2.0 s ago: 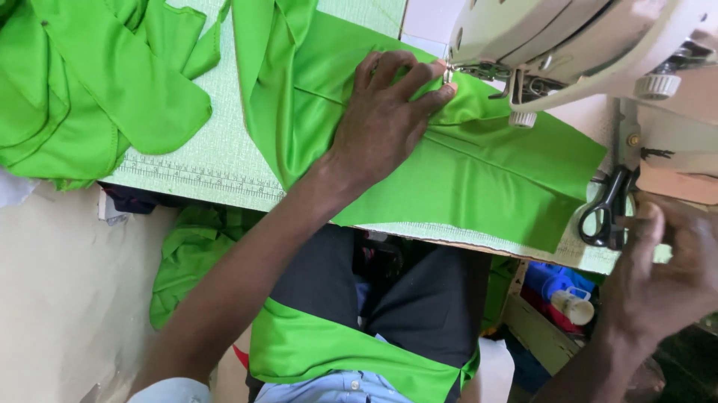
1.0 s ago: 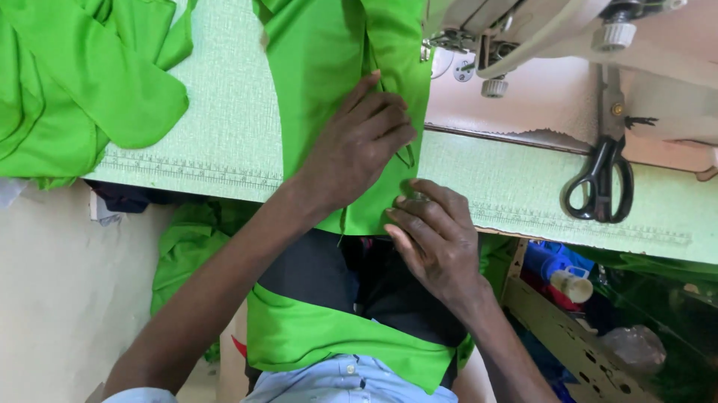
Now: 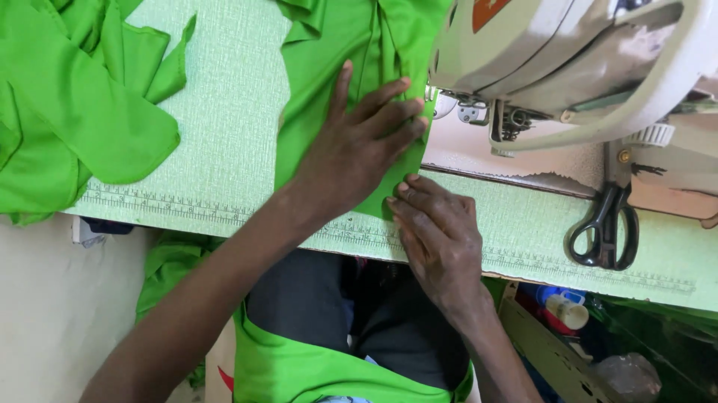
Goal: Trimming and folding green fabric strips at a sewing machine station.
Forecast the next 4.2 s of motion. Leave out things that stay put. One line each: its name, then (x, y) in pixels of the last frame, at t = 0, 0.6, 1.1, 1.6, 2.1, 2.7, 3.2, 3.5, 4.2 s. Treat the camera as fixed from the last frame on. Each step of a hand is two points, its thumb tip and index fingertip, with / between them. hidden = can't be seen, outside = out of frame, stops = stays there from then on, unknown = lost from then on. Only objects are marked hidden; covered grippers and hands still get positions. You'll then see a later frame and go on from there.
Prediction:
green fabric panel with seam: (348, 73) (352, 51) (374, 25) (381, 24) hidden hidden hidden (391, 30) (391, 30)
long green fabric panel: (337, 375) (337, 375) (337, 375) (337, 375) (337, 375) (384, 356) outside (587, 375) (336, 295)
long green fabric panel: hidden hidden hidden hidden hidden (357, 300) (272, 335) (308, 343) (356, 370)
left hand: (394, 142)/(421, 126) (389, 127)/(419, 102) (393, 105)/(415, 102) (392, 106)/(416, 100) (368, 139)/(380, 121) (309, 334)/(316, 314) (304, 329)/(325, 323) outside (186, 234)/(182, 247)
right hand: (395, 215)/(389, 201) (511, 127)/(509, 129) (703, 205)/(694, 226) (681, 208)/(675, 199) (504, 125)/(533, 113) (482, 400)/(472, 399) outside outside (500, 340)/(498, 330)

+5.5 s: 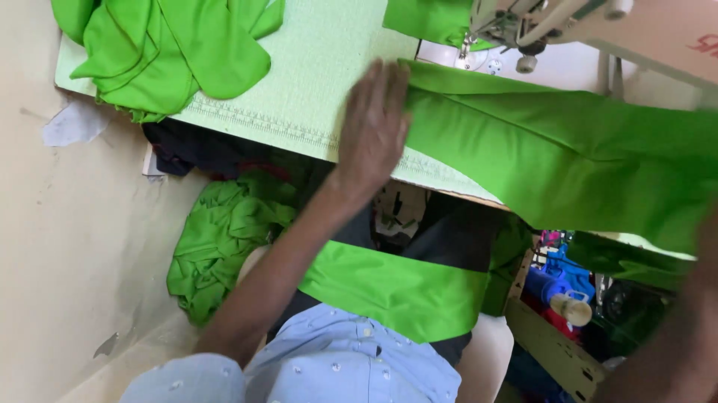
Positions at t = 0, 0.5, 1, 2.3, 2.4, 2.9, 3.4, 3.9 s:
long green fabric panel: (561, 151) (487, 161) (487, 147) (470, 129) (470, 129) (470, 157) (459, 149) (465, 155)
small rounded green fabric piece: (222, 50) (222, 50) (222, 50) (383, 187) (437, 194) (503, 129) (529, 138) (500, 135)
left hand: (407, 111)/(401, 64) (405, 166)/(418, 143) (427, 145)/(427, 100) (366, 147)/(371, 160) (380, 155)/(374, 162) (441, 79)/(442, 75) (443, 95)/(466, 70) (444, 80)/(440, 75)
right hand: (682, 158)/(698, 159) (490, 170)/(489, 149) (478, 162)/(494, 137) (407, 153)/(401, 163) (488, 163)/(476, 175) (562, 110)/(569, 101) (463, 90)/(465, 88) (480, 95)/(494, 94)

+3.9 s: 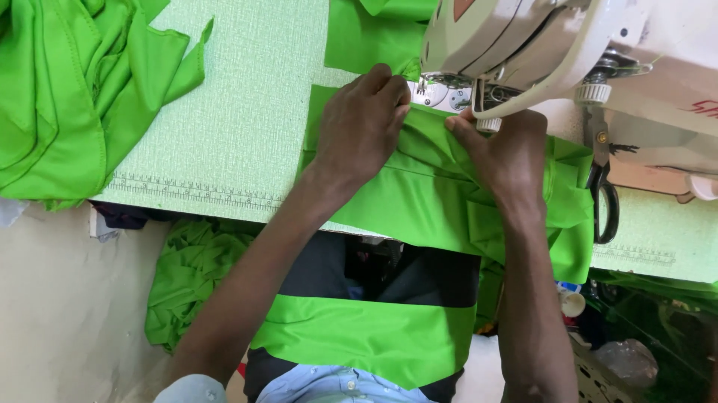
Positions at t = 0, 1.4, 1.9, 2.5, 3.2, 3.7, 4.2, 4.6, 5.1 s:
long green fabric panel: (438, 196) (437, 187) (434, 181) (427, 184) (333, 168) (316, 142) (321, 151) (320, 144) (302, 130)
small rounded green fabric piece: (477, 157) (497, 149) (492, 147) (494, 148) (388, 180) (380, 153) (389, 138) (391, 141) (388, 115)
left hand: (408, 108)/(402, 105) (412, 129)/(425, 97) (404, 126)/(425, 99) (403, 126)/(424, 98) (407, 105)/(393, 112) (377, 199)/(398, 171) (406, 189)/(412, 175) (403, 163)/(417, 148) (412, 114)/(420, 101)
right hand: (449, 121)/(465, 118) (679, 170)/(692, 157) (682, 184)/(707, 205) (673, 181)/(661, 203) (505, 103)/(514, 66) (387, 214)/(387, 202) (397, 235)/(394, 223) (399, 210)/(399, 197) (470, 141)/(468, 135)

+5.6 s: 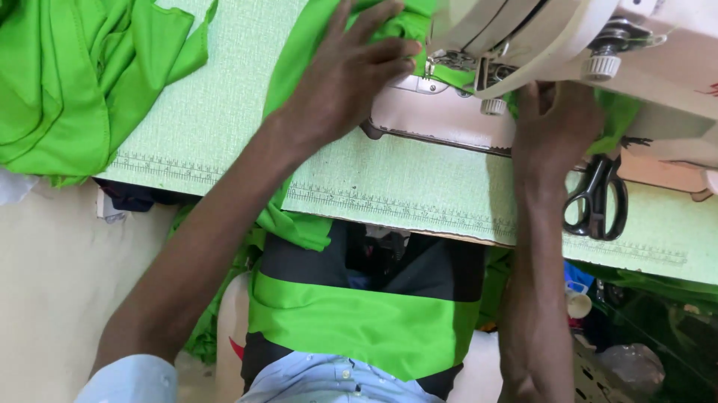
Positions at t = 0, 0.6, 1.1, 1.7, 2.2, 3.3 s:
long green fabric panel: (297, 67) (293, 69) (290, 74) (288, 58) (313, 27) outside
left hand: (407, 77)/(417, 68) (401, 76)/(417, 72) (393, 71)/(410, 75) (395, 73)/(415, 71) (277, 10)/outside (365, 233)/(374, 208)
right hand: (529, 78)/(533, 83) (710, 189)/outside (672, 175)/(654, 181) (526, 99)/(531, 91) (471, 122)/(480, 110) (361, 319)/(366, 273)

